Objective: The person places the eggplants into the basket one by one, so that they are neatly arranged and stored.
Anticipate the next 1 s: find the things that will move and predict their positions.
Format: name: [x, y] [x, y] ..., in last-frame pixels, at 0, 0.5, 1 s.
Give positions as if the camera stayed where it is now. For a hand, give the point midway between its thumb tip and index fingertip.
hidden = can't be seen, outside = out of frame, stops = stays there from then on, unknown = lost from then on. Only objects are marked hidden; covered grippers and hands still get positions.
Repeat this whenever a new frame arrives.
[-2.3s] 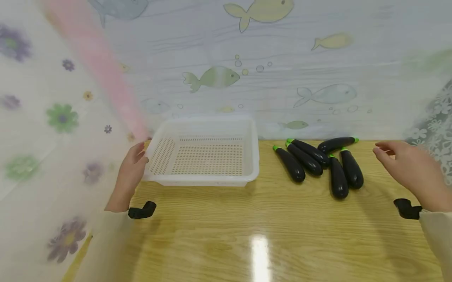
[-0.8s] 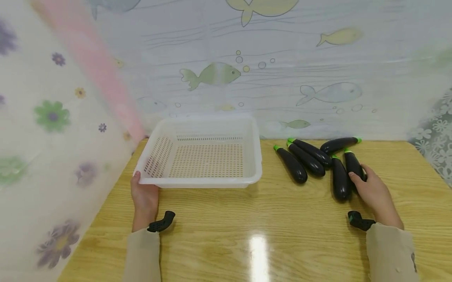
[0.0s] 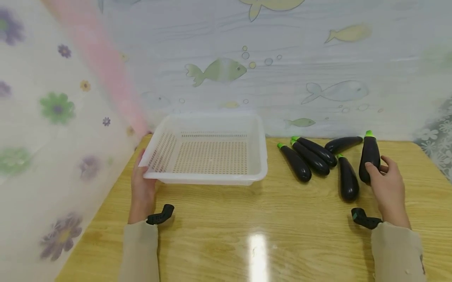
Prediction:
dark eggplant with green stem: [369, 158] [361, 150] [343, 143]
right hand: [374, 158] [363, 151] [344, 143]

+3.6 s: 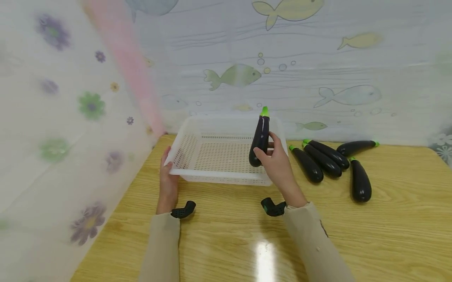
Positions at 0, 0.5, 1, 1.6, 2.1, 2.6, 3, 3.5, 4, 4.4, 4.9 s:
dark eggplant with green stem: [260, 139] [242, 139] [225, 144] [210, 153] [210, 159] [204, 161] [202, 160] [207, 161] stops
right hand: [260, 139] [241, 139] [224, 142] [209, 147] [208, 158] [204, 164] [200, 164] [206, 149] [214, 152] [224, 158] [250, 162]

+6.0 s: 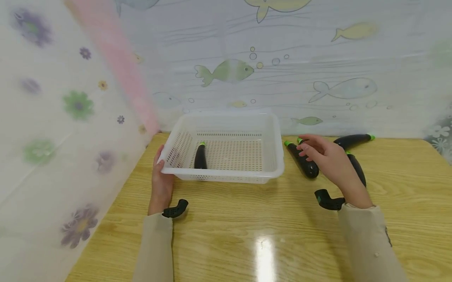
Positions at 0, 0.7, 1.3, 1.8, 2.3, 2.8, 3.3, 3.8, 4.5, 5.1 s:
dark eggplant with green stem: [357, 172] [357, 172] [357, 172] [355, 175] [354, 173] [357, 162] [350, 150] [343, 145] [327, 144] [319, 142]
right hand: [298, 141] [335, 140] [348, 152] [347, 161] [352, 160] [360, 149] [351, 142] [345, 136] [328, 134] [320, 134]

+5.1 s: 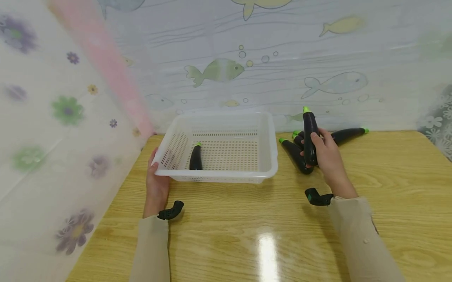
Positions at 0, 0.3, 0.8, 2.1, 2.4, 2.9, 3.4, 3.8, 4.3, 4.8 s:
dark eggplant with green stem: [310, 138] [301, 137] [292, 134] [271, 133] [261, 133] [251, 133] [244, 133] [228, 134] [222, 137] [214, 140]
right hand: [312, 130] [303, 130] [295, 131] [268, 134] [261, 134] [251, 133] [243, 133] [226, 135] [221, 137] [212, 140]

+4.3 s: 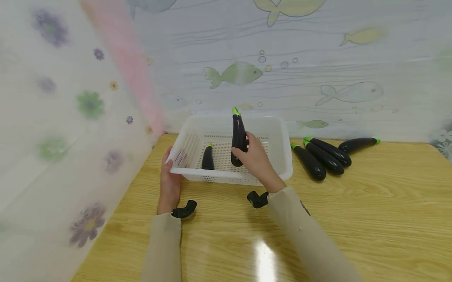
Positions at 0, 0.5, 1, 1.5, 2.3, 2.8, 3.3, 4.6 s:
dark eggplant with green stem: [239, 139] [229, 141] [224, 147] [223, 155] [217, 159] stops
right hand: [237, 138] [227, 141] [221, 145] [221, 153] [217, 160] [216, 158] [221, 153] [261, 158]

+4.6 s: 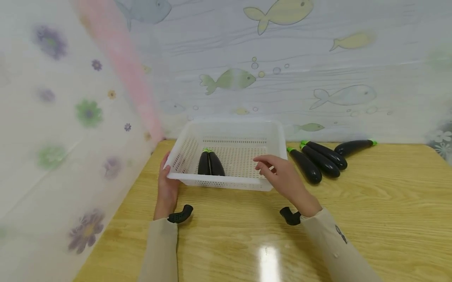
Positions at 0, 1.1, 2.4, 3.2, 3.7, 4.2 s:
right hand: [254, 162] [297, 147] [301, 157] [302, 163] [302, 165] [309, 155]

